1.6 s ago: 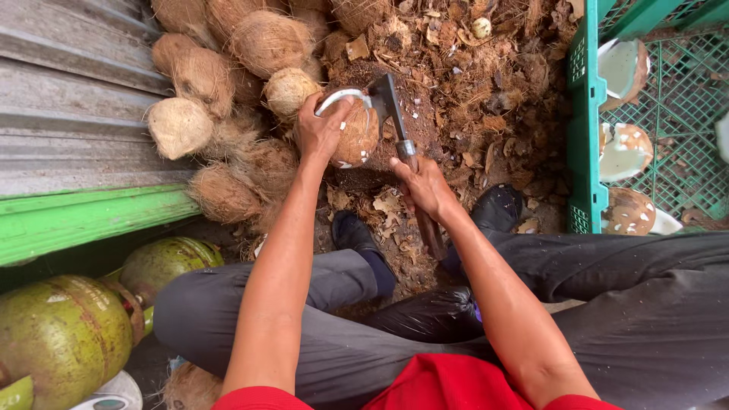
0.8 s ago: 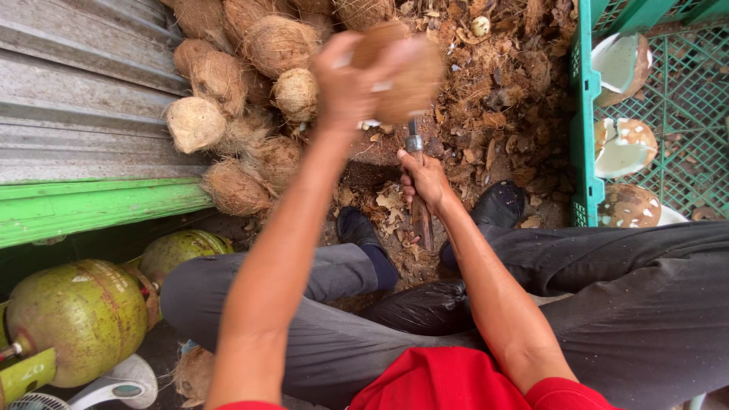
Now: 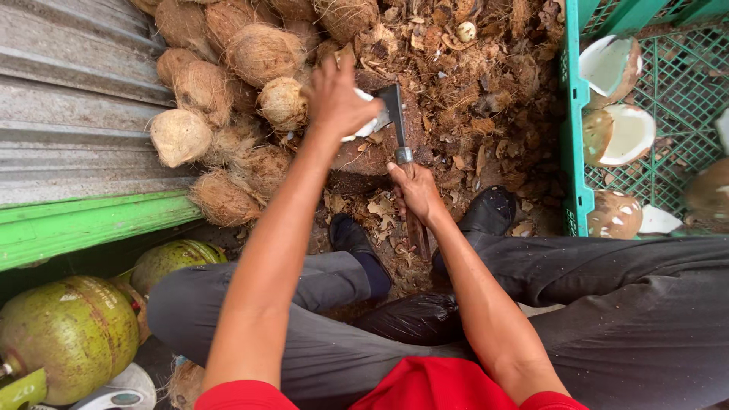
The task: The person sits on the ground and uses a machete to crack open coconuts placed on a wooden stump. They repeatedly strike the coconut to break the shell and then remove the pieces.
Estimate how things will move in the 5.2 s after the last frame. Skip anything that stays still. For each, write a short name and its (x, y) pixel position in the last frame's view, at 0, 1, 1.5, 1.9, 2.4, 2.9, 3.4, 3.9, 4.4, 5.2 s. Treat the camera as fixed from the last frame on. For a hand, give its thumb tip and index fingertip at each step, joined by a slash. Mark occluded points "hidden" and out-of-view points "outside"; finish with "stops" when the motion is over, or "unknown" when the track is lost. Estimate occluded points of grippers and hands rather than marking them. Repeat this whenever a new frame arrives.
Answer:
machete with wooden handle: (404, 156) (427, 158) (402, 175) (397, 176) (403, 167) (400, 166) (389, 174) (396, 157) (405, 146) (389, 159)
curved coconut piece with shell: (368, 117) (357, 135) (349, 147) (353, 142) (351, 142) (347, 140) (341, 136) (339, 133) (338, 130) (335, 127)
left hand: (380, 108)/(353, 52) (338, 137)/(339, 116) (326, 154)/(334, 119) (330, 147)/(330, 134) (325, 136)/(330, 133) (322, 135)/(325, 130) (317, 130)/(319, 120) (315, 128)/(317, 115) (313, 133)/(315, 124) (313, 134)/(312, 119)
right hand: (389, 165)/(402, 181) (412, 169)/(425, 190) (390, 187)/(402, 201) (386, 189)/(396, 201) (387, 180)/(400, 193) (382, 177)/(393, 191) (374, 184)/(386, 202) (383, 170)/(396, 190) (386, 163)/(397, 180) (375, 166)/(393, 185)

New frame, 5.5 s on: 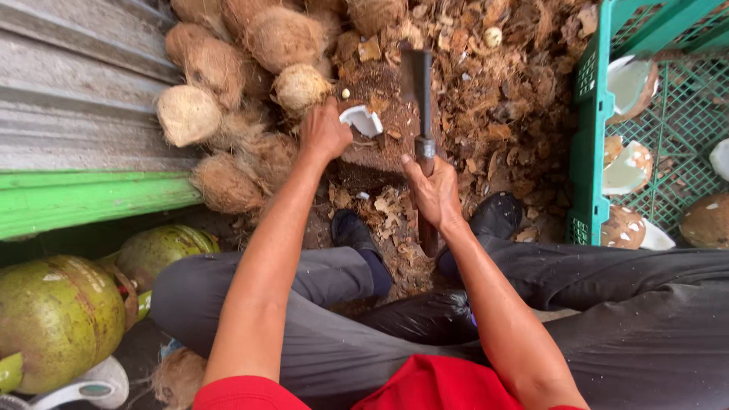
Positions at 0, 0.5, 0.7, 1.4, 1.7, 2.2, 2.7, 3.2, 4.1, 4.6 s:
machete with wooden handle: (425, 148) (413, 168) (420, 158) (422, 165) (426, 164) (427, 168) (427, 166) (446, 146) (430, 159) (427, 155)
curved coconut piece with shell: (359, 118) (356, 115) (354, 115) (377, 129) (377, 129) (377, 129) (377, 129) (375, 115) (373, 125) (377, 126)
small coconut flesh piece: hidden hidden hidden (343, 129) (348, 119) (351, 80) (704, 177) stops
left hand: (335, 133)/(334, 115) (343, 116)/(332, 99) (356, 117)/(349, 94) (345, 147)/(318, 145) (355, 128)/(325, 117) (354, 89)/(352, 73) (395, 92)/(397, 49) (355, 109)/(361, 92) (350, 126)/(348, 118) (353, 129)/(354, 115)
right hand: (406, 159)/(417, 180) (397, 179)/(410, 195) (405, 170)/(417, 186) (411, 182)/(420, 195) (412, 180)/(430, 195) (413, 184)/(429, 197) (413, 182)/(427, 195) (429, 161)/(442, 179) (416, 175)/(429, 193) (414, 175)/(430, 179)

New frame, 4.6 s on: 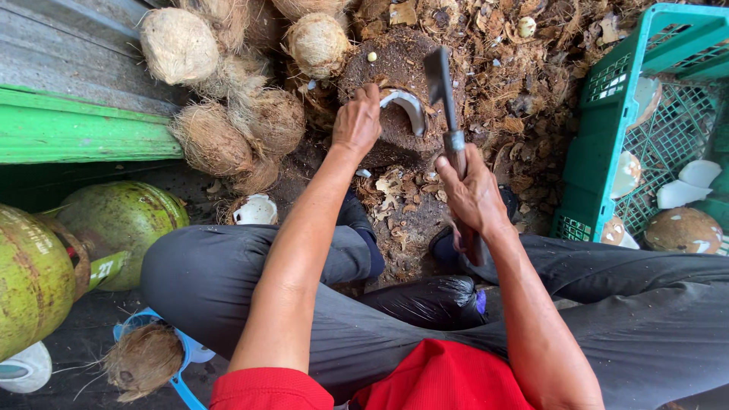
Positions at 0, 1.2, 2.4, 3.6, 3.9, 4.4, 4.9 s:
machete with wooden handle: (454, 141) (453, 151) (463, 124) (478, 134) (460, 145) (451, 131) (454, 130)
right hand: (440, 160)/(452, 166) (438, 162)/(447, 175) (443, 149)/(453, 168) (459, 155)/(465, 171) (439, 162)/(454, 177) (437, 156)/(442, 172) (436, 147)/(444, 167)

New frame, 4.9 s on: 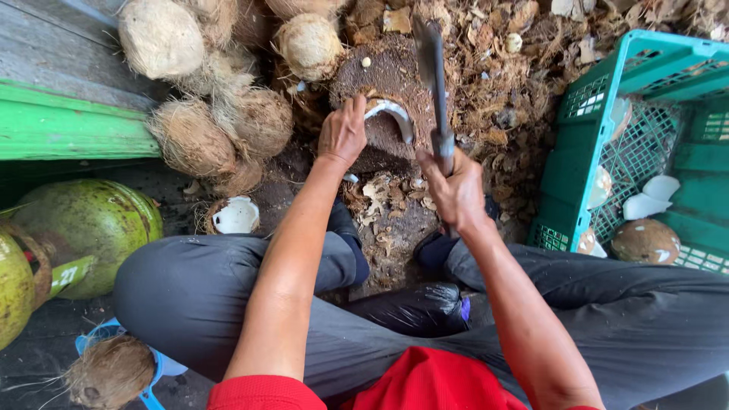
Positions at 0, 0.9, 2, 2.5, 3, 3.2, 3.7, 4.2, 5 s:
machete with wooden handle: (443, 140) (448, 162) (419, 140) (463, 164) (437, 173) (435, 171) (450, 165) (462, 163) (441, 163)
curved coconut piece with shell: (388, 112) (387, 103) (373, 99) (370, 85) (387, 95) (362, 79) (368, 93) (387, 114) (385, 109)
left hand: (352, 113)/(359, 100) (354, 96)/(356, 87) (347, 98)/(350, 85) (348, 74)/(335, 65) (388, 93)/(391, 67) (362, 100)/(336, 57) (349, 113)/(341, 91) (362, 105)/(378, 84) (352, 110)/(351, 107)
right hand: (425, 157)/(432, 176) (433, 176)/(442, 187) (410, 157)/(422, 169) (444, 178)/(453, 193) (420, 186)/(426, 200) (419, 185)/(425, 198) (431, 179)/(437, 194) (446, 176)/(454, 184) (431, 177)/(435, 189)

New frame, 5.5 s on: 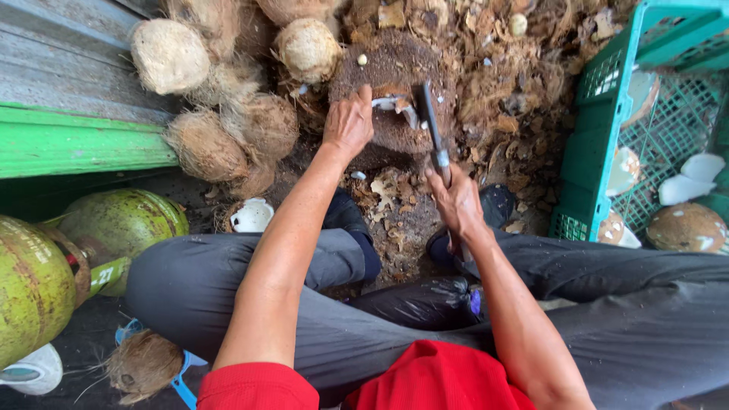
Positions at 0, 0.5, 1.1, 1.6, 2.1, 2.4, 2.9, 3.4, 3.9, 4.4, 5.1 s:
machete with wooden handle: (440, 158) (438, 152) (452, 122) (447, 115) (451, 107) (457, 125) (461, 124) (464, 122) (468, 128) (474, 132) (475, 130)
curved coconut piece with shell: (393, 102) (394, 93) (395, 88) (402, 89) (404, 88) (402, 90) (402, 91) (401, 94) (400, 93) (393, 88) (380, 61)
left hand: (358, 106)/(361, 103) (360, 88)/(364, 87) (359, 86)/(365, 77) (366, 89)/(372, 78) (367, 89)/(372, 76) (369, 91)/(374, 76) (362, 95)/(371, 79) (364, 94)/(372, 81) (362, 97)/(369, 81) (371, 99)/(354, 61) (413, 72)/(403, 61)
right hand: (431, 168)/(436, 184) (427, 164)/(436, 173) (438, 140)/(450, 152) (433, 134)/(443, 147) (435, 130)/(445, 143) (441, 137)/(450, 147) (448, 142)/(454, 156) (449, 139)/(458, 162) (451, 144)/(460, 164) (456, 145)/(467, 165) (460, 139)/(463, 164)

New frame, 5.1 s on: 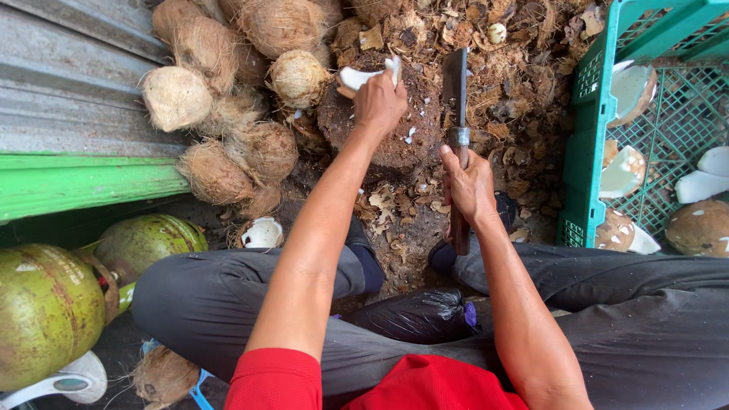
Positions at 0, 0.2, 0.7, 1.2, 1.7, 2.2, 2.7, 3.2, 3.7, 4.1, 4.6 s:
machete with wooden handle: (459, 138) (458, 139) (425, 153) (429, 163) (436, 161) (422, 152) (451, 143) (446, 136) (447, 134) (434, 141) (422, 147)
curved coconut piece with shell: (369, 77) (378, 95) (357, 119) (368, 126) (382, 118) (383, 117) (384, 118) (386, 114) (383, 112) stops
left hand: (401, 85)/(392, 75) (368, 62)/(376, 68) (334, 118)/(340, 120) (352, 106)/(343, 132) (363, 95)/(369, 118) (359, 103)/(367, 120) (361, 98)/(363, 110) (358, 99)/(362, 109) (356, 98)/(359, 107) (354, 85)/(358, 97) (356, 89)/(359, 94)
right hand: (444, 148)/(451, 172) (441, 147)/(449, 171) (415, 169)/(427, 175) (420, 179)/(430, 187) (423, 174)/(437, 181) (410, 167)/(424, 178) (435, 158)/(446, 172) (425, 157)/(434, 170) (429, 152)/(442, 169) (417, 157)/(429, 173) (407, 161)/(416, 176)

